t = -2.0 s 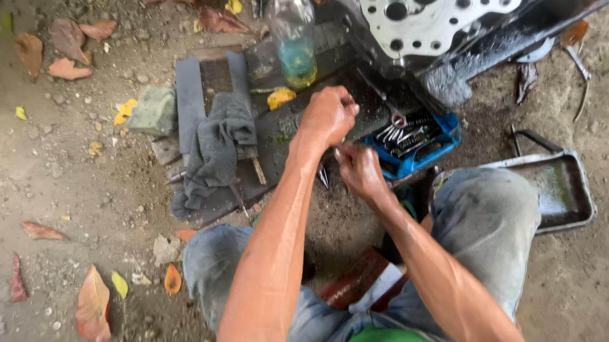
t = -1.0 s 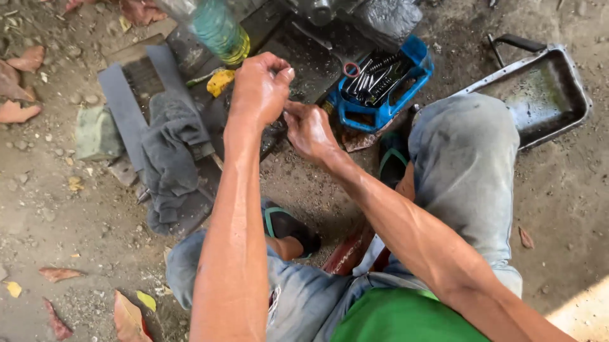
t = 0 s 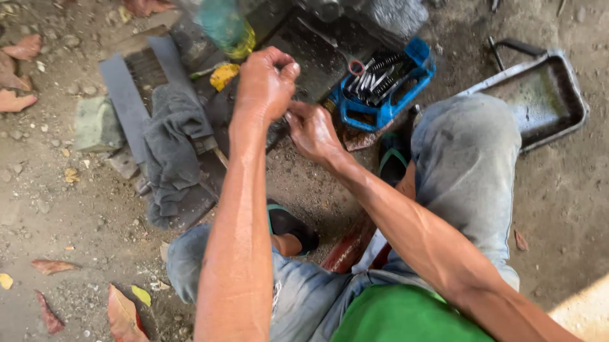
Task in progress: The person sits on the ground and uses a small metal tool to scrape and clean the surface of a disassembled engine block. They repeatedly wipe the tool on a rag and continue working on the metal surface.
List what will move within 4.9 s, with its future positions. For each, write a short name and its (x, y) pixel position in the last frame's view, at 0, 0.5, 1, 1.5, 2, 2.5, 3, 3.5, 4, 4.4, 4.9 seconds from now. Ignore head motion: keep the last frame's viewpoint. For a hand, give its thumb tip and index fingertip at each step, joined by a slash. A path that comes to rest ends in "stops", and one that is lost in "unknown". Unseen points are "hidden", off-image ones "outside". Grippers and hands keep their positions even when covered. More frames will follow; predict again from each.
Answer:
small dark scraping tool: (296, 120) (293, 124) hidden hidden hidden hidden (275, 115) (280, 117) (285, 120) hidden hidden
left hand: (293, 71)/(294, 68) (295, 79)/(297, 75) (279, 82)/(282, 80) (281, 86)/(281, 81) (283, 80)/(286, 77) (281, 74)/(283, 73) (283, 75)/(285, 71) (297, 72)/(295, 70) (290, 77)/(290, 73) (288, 82)/(289, 77) (288, 85)/(289, 81)
right hand: (292, 118)/(280, 107) (297, 129)/(294, 129) (277, 137)/(282, 142) (289, 128)/(295, 140) (285, 127)/(280, 129) (283, 126)/(283, 126) (279, 125)/(271, 117) (285, 120)/(286, 127) (288, 136)/(279, 131) (289, 133)/(288, 140) (287, 134)/(280, 133)

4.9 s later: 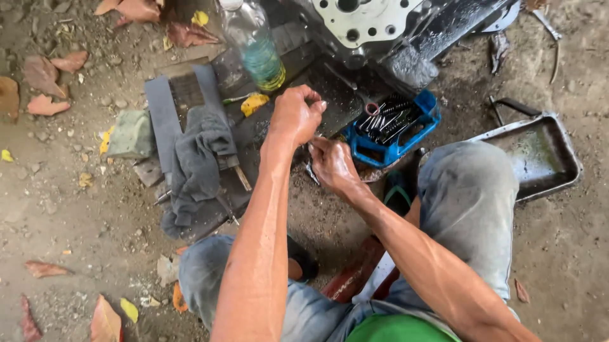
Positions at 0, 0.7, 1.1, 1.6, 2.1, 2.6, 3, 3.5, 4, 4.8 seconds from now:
small dark scraping tool: hidden (310, 144) (327, 144) (327, 164) (311, 146) (310, 138) (303, 138) (308, 139) (300, 131) (310, 133)
left hand: (320, 108)/(320, 105) (321, 109)/(320, 107) (328, 95)/(307, 104) (291, 139)/(290, 129) (290, 139)/(287, 133) (298, 133)/(295, 132) (295, 133)/(293, 135) (295, 131)/(294, 132) (294, 132)/(293, 136) (304, 126)/(308, 123)
right hand: (313, 151)/(306, 149) (312, 155)/(306, 155) (337, 147)/(333, 137) (336, 167)/(333, 158) (318, 151)/(315, 140) (323, 154)/(312, 139) (312, 144)/(300, 129) (312, 148)/(304, 141) (304, 138)/(298, 129) (318, 136)/(310, 140)

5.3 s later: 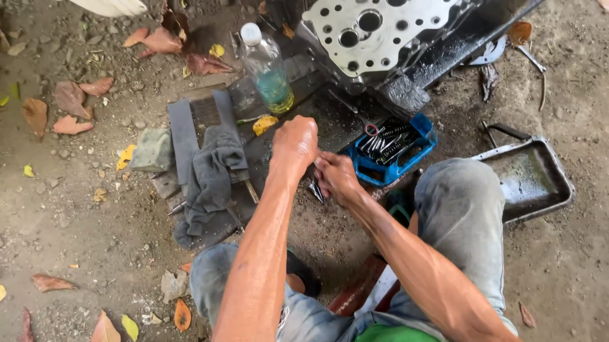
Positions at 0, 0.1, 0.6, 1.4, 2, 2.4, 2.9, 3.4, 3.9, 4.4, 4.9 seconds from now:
small dark scraping tool: (317, 159) (317, 158) (317, 157) hidden hidden hidden hidden (326, 168) hidden hidden hidden
left hand: (308, 151)/(310, 147) (306, 148)/(310, 147) (308, 157)/(308, 148) (307, 153)/(309, 152) (303, 142)/(309, 143) (301, 143)/(307, 147) (299, 143)/(305, 144) (299, 145)/(301, 142) stops
right hand: (321, 161)/(316, 157) (321, 161)/(315, 159) (319, 163)/(314, 162) (314, 167)/(312, 170) (316, 165)/(316, 171) (314, 162)/(314, 166) (315, 170)/(320, 178) (332, 177)/(328, 166) (312, 169)/(307, 173) stops

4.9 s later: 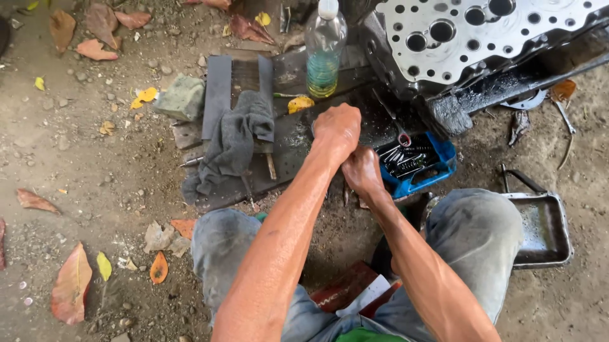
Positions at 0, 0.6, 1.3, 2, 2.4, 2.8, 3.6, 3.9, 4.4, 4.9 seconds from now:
left hand: (341, 130)/(347, 133) (344, 125)/(348, 131) (346, 132)/(351, 133) (348, 134)/(351, 133) (348, 136)/(350, 132) (348, 132)/(351, 132) (353, 142)/(353, 135) stops

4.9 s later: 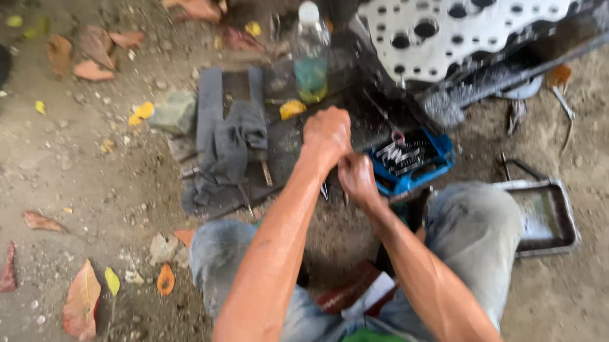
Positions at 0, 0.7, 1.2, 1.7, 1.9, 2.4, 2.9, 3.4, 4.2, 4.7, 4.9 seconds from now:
small dark scraping tool: hidden hidden (354, 174) (360, 160) (351, 155) (341, 152) (346, 149) hidden hidden hidden hidden
left hand: (336, 144)/(339, 137) (339, 155)/(336, 145) (324, 148)/(325, 140) (329, 145)/(327, 138) (328, 144)/(326, 138) (326, 148)/(330, 140) (336, 148)/(338, 140) (336, 146)/(337, 141) (342, 113)/(338, 118) (343, 118)/(340, 118) (341, 118)/(341, 119)
right hand: (342, 162)/(342, 169) (342, 165)/(334, 167) (358, 183)/(350, 174) (365, 171)/(360, 157) (356, 171)/(351, 153) (348, 164)/(341, 151) (344, 161)/(337, 152) (339, 158)/(333, 155) (333, 160)/(328, 165) (337, 165)/(335, 173) (335, 168)/(333, 175)

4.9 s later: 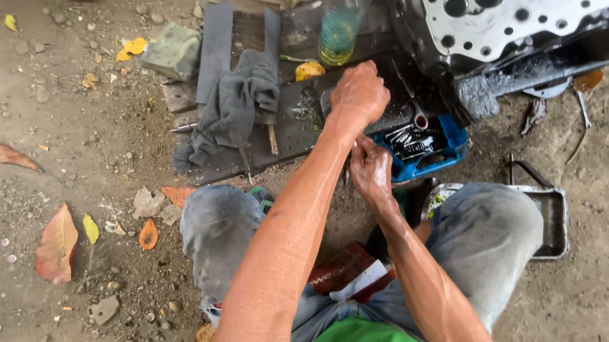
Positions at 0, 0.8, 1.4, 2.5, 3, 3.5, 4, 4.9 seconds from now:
small dark scraping tool: hidden hidden (381, 97) (397, 93) (390, 95) (365, 124) hidden hidden
left hand: (378, 85)/(376, 86) (380, 89)/(376, 91) (377, 91)/(379, 87) (391, 96)/(397, 95) (390, 97)/(398, 97) (381, 89)/(383, 90) (388, 95)/(381, 95) (375, 96)/(382, 94)
right hand: (359, 142)/(354, 149) (351, 129)/(352, 144) (385, 101)/(378, 97) (391, 105)/(390, 105) (395, 105)/(392, 97) (365, 132)/(366, 119) (357, 132)/(356, 140) (364, 128)/(360, 129)

